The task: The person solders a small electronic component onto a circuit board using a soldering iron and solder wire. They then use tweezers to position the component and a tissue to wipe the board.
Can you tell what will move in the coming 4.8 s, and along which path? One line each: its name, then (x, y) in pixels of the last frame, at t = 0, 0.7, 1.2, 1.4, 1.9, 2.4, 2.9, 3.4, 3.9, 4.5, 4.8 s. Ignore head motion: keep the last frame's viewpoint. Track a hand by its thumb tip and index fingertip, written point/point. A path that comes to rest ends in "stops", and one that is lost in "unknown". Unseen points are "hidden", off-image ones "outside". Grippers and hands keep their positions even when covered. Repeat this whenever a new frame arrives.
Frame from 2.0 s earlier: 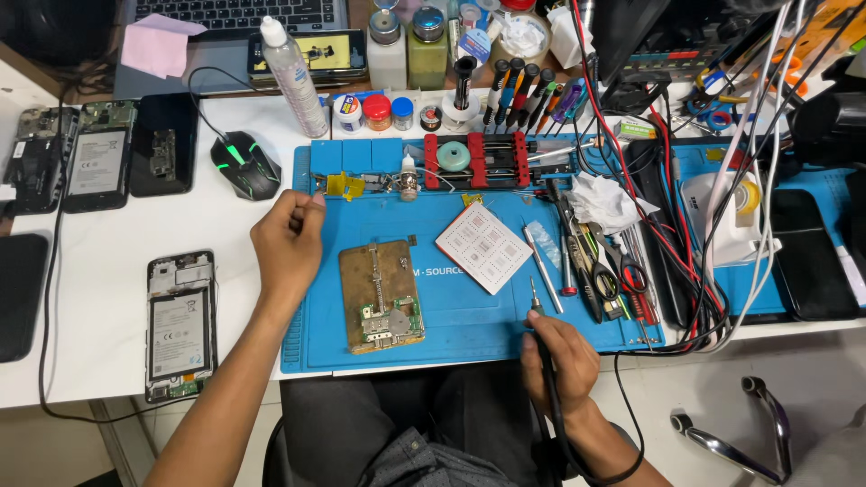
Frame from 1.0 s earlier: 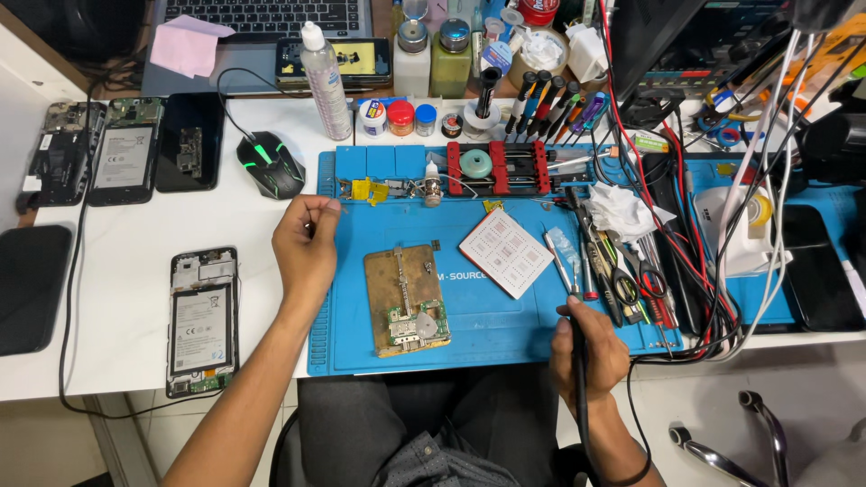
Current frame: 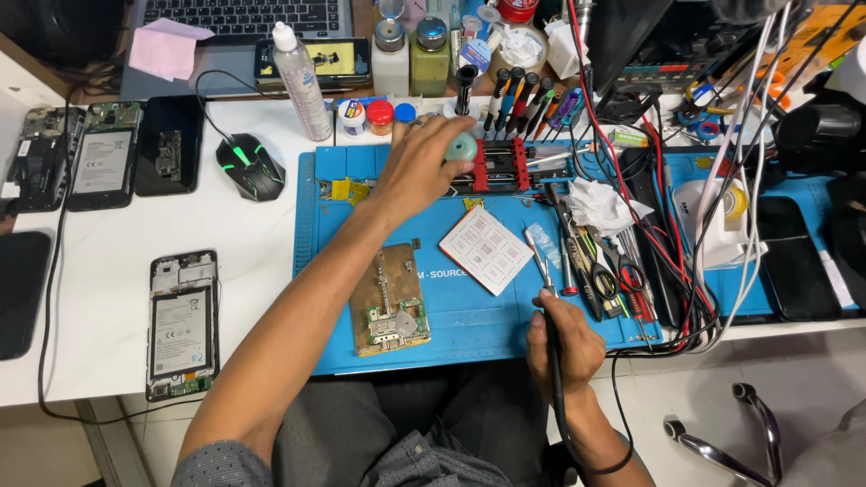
soldering iron with green and black handle: (552, 331) (463, 334) (461, 345) (447, 347) (421, 201) (415, 178) (514, 299) (498, 367) stops
round mint-green solder wick spool: (461, 147) (356, 275) (380, 377) (360, 382) (311, 405) (315, 402) (320, 385) (334, 384) stops
small flux bottle with white nozzle: (411, 184) (411, 184) (411, 184) (411, 184) (409, 184) (444, 231) (484, 287) (466, 348) (459, 343) stops
left hand: (472, 169)/(474, 120) (356, 286)/(355, 250) (412, 364)/(418, 361) (400, 366)/(391, 344) (347, 377)/(344, 371) (351, 377)/(349, 373) (357, 362)/(354, 355) (370, 360)/(366, 358) stops
right hand: (538, 315)/(544, 295) (419, 335)/(434, 308) (431, 344)/(430, 328) (415, 350)/(414, 333) (396, 198)/(406, 190) (411, 187)/(411, 163) (464, 303)/(490, 279) (455, 362)/(474, 345) (454, 358)/(469, 348) (456, 361)/(473, 354) (453, 356)/(467, 346)

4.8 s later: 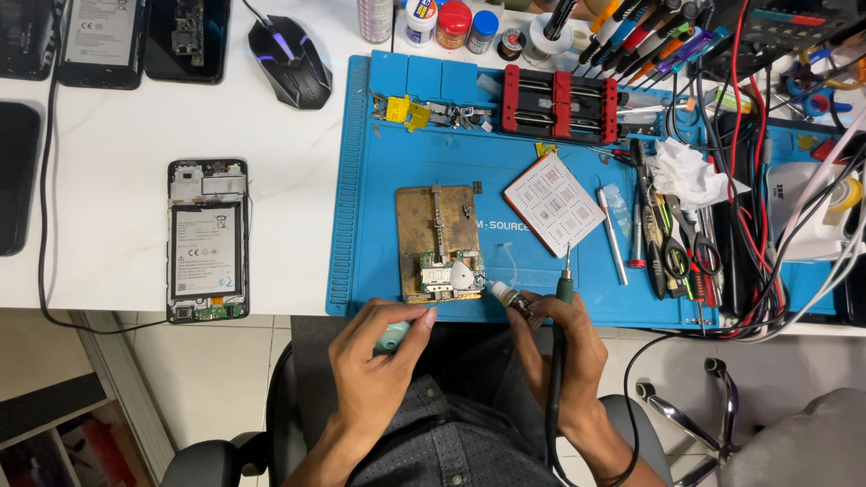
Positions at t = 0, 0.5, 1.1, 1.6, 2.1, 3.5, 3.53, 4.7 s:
soldering iron with green and black handle: (560, 334) (642, 270) (551, 136) (576, 292) (521, 328) (532, 338) (531, 336) (516, 332)
round mint-green solder wick spool: (392, 337) (395, 337) (388, 342) (421, 339) (418, 356) (431, 324) stops
small flux bottle with white nozzle: (516, 302) (576, 217) (513, 140) (536, 142) stops
left hand: (430, 315)/(427, 316) (434, 318)/(430, 320) (426, 318)/(420, 324) (462, 322)/(456, 332) (454, 332)/(446, 340) (454, 295)/(460, 309) stops
right hand: (513, 317)/(534, 309) (593, 233)/(606, 220) (499, 157)/(539, 121) (530, 278)/(551, 264) (488, 306)/(500, 296) (500, 320)/(507, 301) (499, 319)/(506, 301) (488, 314)/(501, 302)

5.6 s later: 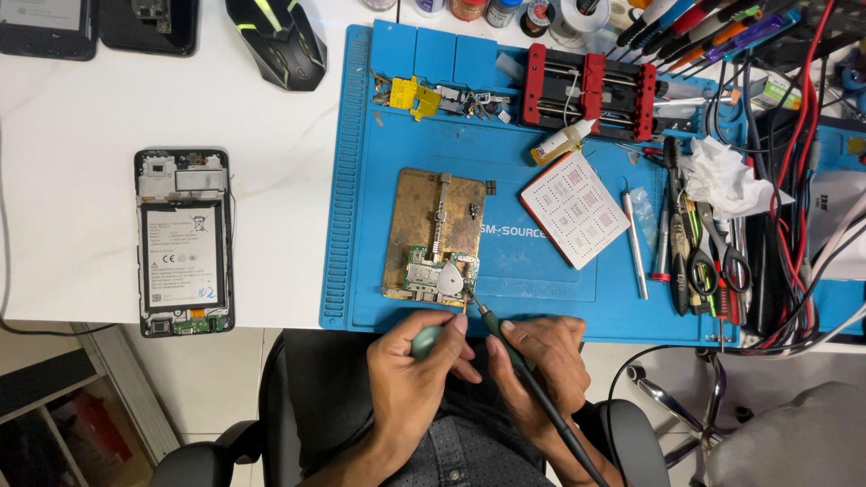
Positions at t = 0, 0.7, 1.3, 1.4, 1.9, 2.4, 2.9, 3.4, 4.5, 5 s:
soldering iron with green and black handle: (520, 365) (521, 363) (522, 363) (523, 364) (521, 361) (524, 337) (531, 271) (564, 306) (544, 341) (553, 344)
round mint-green solder wick spool: (426, 342) (426, 340) (430, 341) (429, 344) (430, 338) (355, 309) (376, 288) (441, 322) hidden hidden
brass-coloured holder with circuit board: (434, 237) (434, 237) (434, 237) (434, 237) (434, 237) (433, 239) (437, 220) stops
left hand: (465, 319)/(464, 329) (464, 318)/(462, 328) (472, 330)/(461, 329) (471, 336)/(442, 339) (454, 326)/(455, 325) (386, 308)/(371, 290) (401, 283)/(396, 271) (469, 302)/(464, 307) (473, 289)/(466, 291) (467, 295)/(463, 304)
right hand: (491, 339)/(505, 332) (493, 341)/(505, 333) (493, 338)/(507, 332) (492, 338)/(507, 332) (492, 337)/(506, 330) (480, 327)/(501, 305) (478, 285)/(516, 245) (542, 295)/(558, 260) (517, 324)/(523, 308) (529, 327)/(530, 304)

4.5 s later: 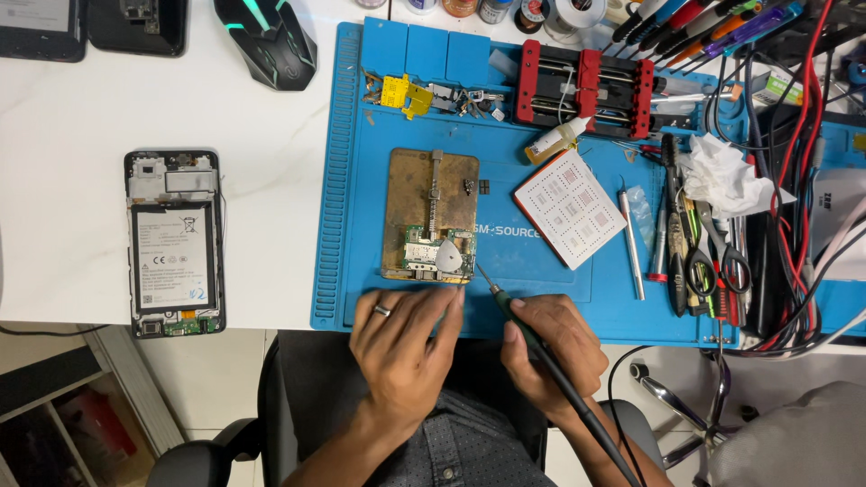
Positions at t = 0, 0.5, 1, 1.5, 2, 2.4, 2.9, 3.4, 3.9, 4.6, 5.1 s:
soldering iron with green and black handle: (536, 344) (544, 347) (523, 350) (519, 356) (517, 355) (517, 351) (517, 351) (549, 343) (765, 265) (674, 420) (619, 394)
black-handled scissors: (710, 246) (710, 246) (710, 246) (710, 246) (710, 246) (710, 246) (710, 246) (710, 246) (720, 243) (635, 409) (565, 375)
left hand: (463, 291)/(456, 293) (456, 297)/(452, 306) (464, 293)/(461, 306) (467, 300)/(464, 300) (469, 309)/(466, 306) (462, 300)/(459, 296) (464, 300)/(463, 300) (467, 312)/(464, 311) (452, 323)/(460, 304) (515, 323)/(524, 325) (527, 334)/(533, 332)
right hand: (509, 326)/(514, 310) (520, 330)/(522, 306) (494, 330)/(499, 312) (491, 325)/(488, 311) (488, 327)/(490, 309) (487, 325)/(490, 307) (487, 326)/(489, 306) (526, 326)/(530, 305) (720, 277)/(739, 247) (612, 463)/(646, 393) (566, 427)/(582, 362)

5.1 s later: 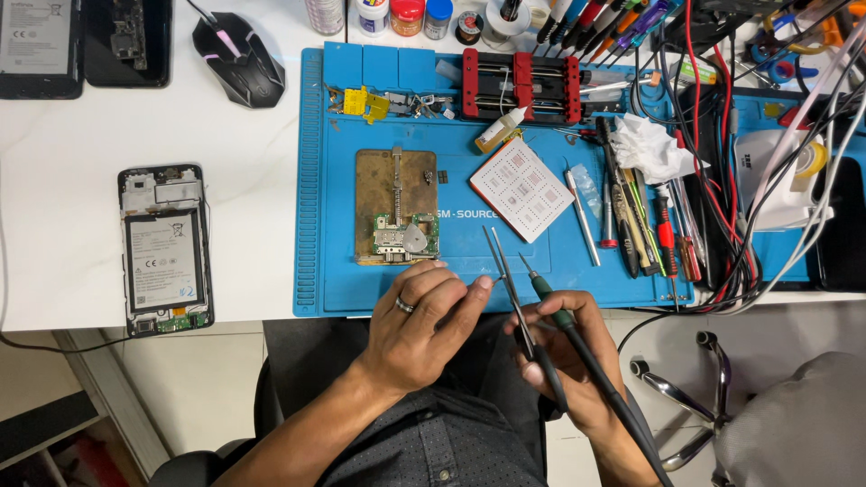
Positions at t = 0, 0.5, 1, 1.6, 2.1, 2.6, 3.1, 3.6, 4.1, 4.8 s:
soldering iron with green and black handle: (574, 335) (570, 332) (569, 327) (567, 326) (666, 277) (711, 231) (521, 314) (515, 311) (528, 316) (537, 302)
round mint-green solder wick spool: hidden hidden hidden hidden (366, 305) (370, 316) (389, 330) (410, 345) (421, 355) (419, 363)
black-handled scissors: (521, 319) (514, 315) (515, 309) (512, 311) (619, 227) (648, 210) (656, 199) stops
left hand: (483, 287)/(486, 280) (482, 280)/(483, 278) (480, 278)/(480, 274) (479, 272)/(479, 269) (397, 271)/(388, 269) (388, 308)/(405, 291) (430, 334)/(431, 311) (433, 329)/(420, 318) (450, 364)/(430, 326) (442, 334)/(449, 297)
right hand: (529, 369)/(541, 315) (520, 363)/(539, 315) (524, 357)/(539, 308) (514, 349)/(535, 310) (601, 272)/(651, 248) (660, 234)/(699, 206) (460, 323)/(487, 292) (459, 328)/(483, 293) (465, 339)/(492, 302) (471, 304)/(503, 281)

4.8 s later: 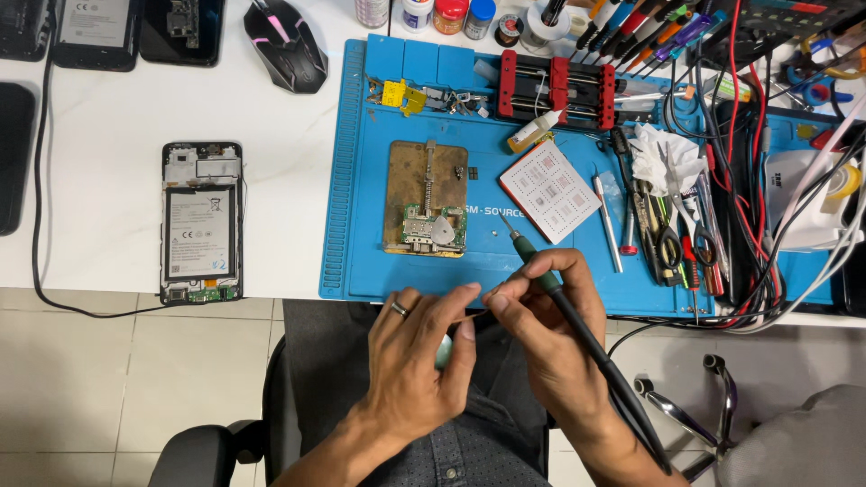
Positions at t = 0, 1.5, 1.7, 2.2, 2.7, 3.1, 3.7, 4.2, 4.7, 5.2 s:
soldering iron with green and black handle: (562, 300) (552, 266) (527, 302) (512, 300) (506, 300) stops
left hand: (466, 324)/(476, 288) (451, 250)/(445, 263) (459, 252)/(453, 263) stops
right hand: (495, 298)/(529, 277) (542, 262)/(534, 227) (509, 299)/(510, 272) (487, 286)/(495, 273) (482, 287)/(492, 270) stops

